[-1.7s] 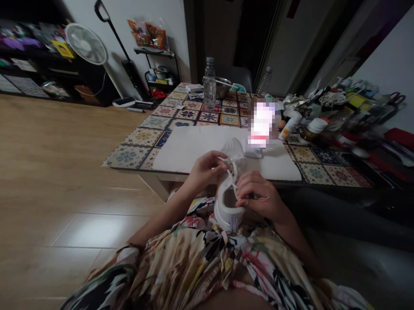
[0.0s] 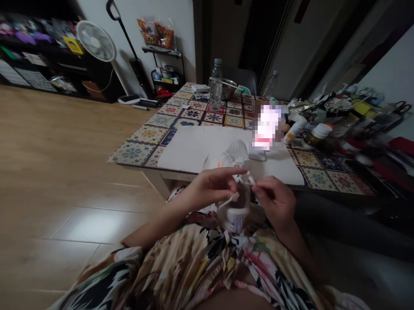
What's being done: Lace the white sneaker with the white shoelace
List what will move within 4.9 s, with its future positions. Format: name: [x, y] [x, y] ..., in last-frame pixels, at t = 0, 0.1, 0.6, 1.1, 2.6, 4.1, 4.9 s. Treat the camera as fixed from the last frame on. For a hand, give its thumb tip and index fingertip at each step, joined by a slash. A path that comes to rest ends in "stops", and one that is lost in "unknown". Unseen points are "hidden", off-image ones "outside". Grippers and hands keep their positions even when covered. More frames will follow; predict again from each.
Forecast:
white shoelace: [242, 183] [242, 190] [248, 196] [253, 195] [237, 175] [240, 179] [242, 174]
left hand: [238, 201]/[243, 187] [245, 195]/[246, 189] [244, 193]/[243, 188] [247, 202]/[250, 193] [207, 159]/[203, 165] [236, 184]/[234, 189] [245, 183]/[238, 181]
right hand: [254, 188]/[254, 190] [246, 196]/[243, 195] [246, 198]/[241, 196] [254, 200]/[251, 196] [297, 169]/[295, 181] [257, 184]/[253, 185] [243, 184]/[242, 184]

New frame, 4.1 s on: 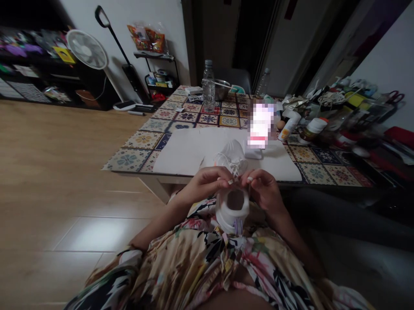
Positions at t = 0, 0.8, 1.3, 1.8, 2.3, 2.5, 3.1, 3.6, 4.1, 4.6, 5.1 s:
white shoelace: [234, 179] [236, 174] [234, 173] [236, 172] [235, 177] [235, 179] [234, 183] [236, 190] [230, 194] [237, 184] [245, 199]
left hand: [230, 185]/[229, 189] [240, 183]/[233, 182] [237, 181]/[234, 180] [239, 180]/[233, 180] [239, 180]/[232, 179] [235, 172]/[229, 172] [231, 190]/[230, 182] [236, 198]/[237, 198] [211, 203]/[207, 208] [218, 213]/[217, 214] [243, 203]/[238, 205]
right hand: [252, 183]/[248, 184] [238, 184]/[237, 184] [237, 185]/[234, 181] [237, 185]/[236, 182] [238, 191]/[232, 194] [236, 198]/[233, 203] [240, 192]/[241, 198] [243, 190]/[238, 187] [242, 196]/[239, 198] [286, 185]/[278, 186] [246, 205]/[241, 209]

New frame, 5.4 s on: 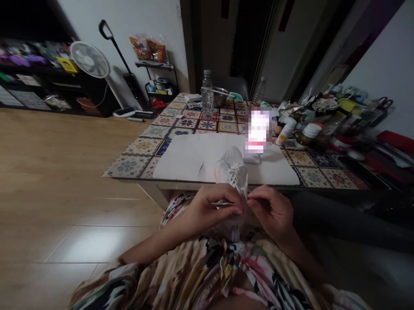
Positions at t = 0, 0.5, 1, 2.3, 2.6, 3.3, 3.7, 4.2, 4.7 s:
white shoelace: [245, 193] [241, 204] [234, 184] [238, 182] [238, 182] [236, 179] [236, 185] [235, 180] [234, 186]
left hand: [243, 211]/[243, 213] [242, 203]/[236, 206] [194, 157]/[189, 162] [236, 188]/[234, 190] [240, 189]/[237, 179] [237, 187]/[231, 186] [237, 186]/[235, 186] [239, 186]/[236, 185] [236, 177]/[234, 175]
right hand: [248, 203]/[247, 203] [242, 212]/[236, 209] [295, 170]/[290, 179] [245, 184]/[243, 183] [237, 186]/[239, 184] [239, 186]/[236, 184] [237, 185]/[236, 189] [237, 191]/[233, 192] [233, 205]/[237, 207]

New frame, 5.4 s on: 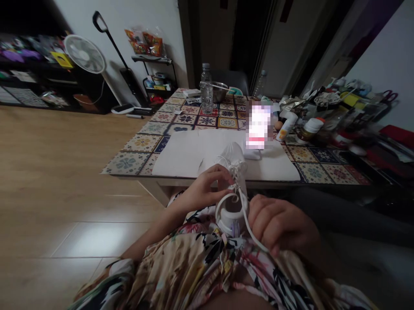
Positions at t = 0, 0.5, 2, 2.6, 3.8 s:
white shoelace: [238, 195] [236, 189] [243, 200] [238, 183] [234, 185]
left hand: [234, 192]/[234, 188] [232, 195]/[232, 192] [243, 203]/[239, 204] [241, 201]/[240, 200] [201, 158]/[199, 166]
right hand: [265, 245]/[264, 246] [241, 196]/[242, 198] [241, 207]/[238, 205] [243, 202]/[239, 198] [285, 185]/[282, 191]

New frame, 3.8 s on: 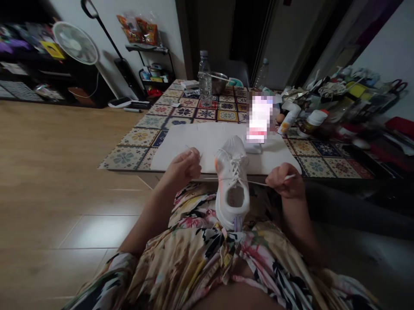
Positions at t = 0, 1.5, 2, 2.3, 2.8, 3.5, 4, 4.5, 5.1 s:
left hand: [199, 151]/[198, 159] [202, 181]/[197, 188] [173, 188]/[178, 187] [201, 179]/[209, 176] [222, 184]/[219, 188] [239, 181]/[235, 181] [242, 181]/[236, 180] [237, 177]/[237, 176] [239, 175]/[232, 177]
right hand: [287, 178]/[283, 185] [301, 195]/[300, 199] [282, 187]/[276, 186] [255, 187]/[251, 186] [261, 188]/[256, 192] [240, 175]/[238, 174] [242, 174]/[241, 176] [240, 176]/[239, 178] [238, 180]/[236, 181]

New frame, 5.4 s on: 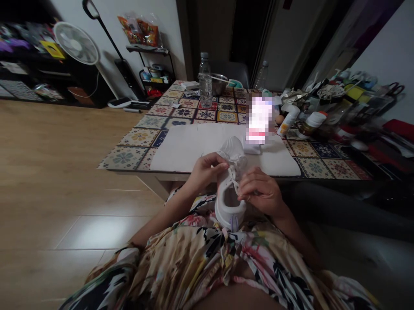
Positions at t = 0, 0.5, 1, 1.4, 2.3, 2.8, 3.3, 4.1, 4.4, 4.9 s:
white shoelace: [234, 178] [234, 180] [236, 182] [240, 191] [239, 181] [236, 180] [242, 180] [239, 179] [239, 177] [235, 178]
left hand: [232, 166]/[224, 170] [230, 183]/[227, 176] [232, 186]/[231, 182] [234, 189]/[234, 184] [214, 174]/[208, 186] [219, 186]/[215, 186] [244, 186]/[239, 183] [236, 178]/[229, 180] [242, 180]/[229, 180] [191, 157]/[184, 151]
right hand: [235, 196]/[240, 200] [237, 187]/[239, 190] [246, 202]/[248, 209] [245, 187]/[240, 185] [257, 184]/[257, 191] [272, 167]/[270, 168] [243, 186]/[238, 189] [239, 191]/[243, 187] [240, 185]/[240, 188] [316, 200]/[309, 196]

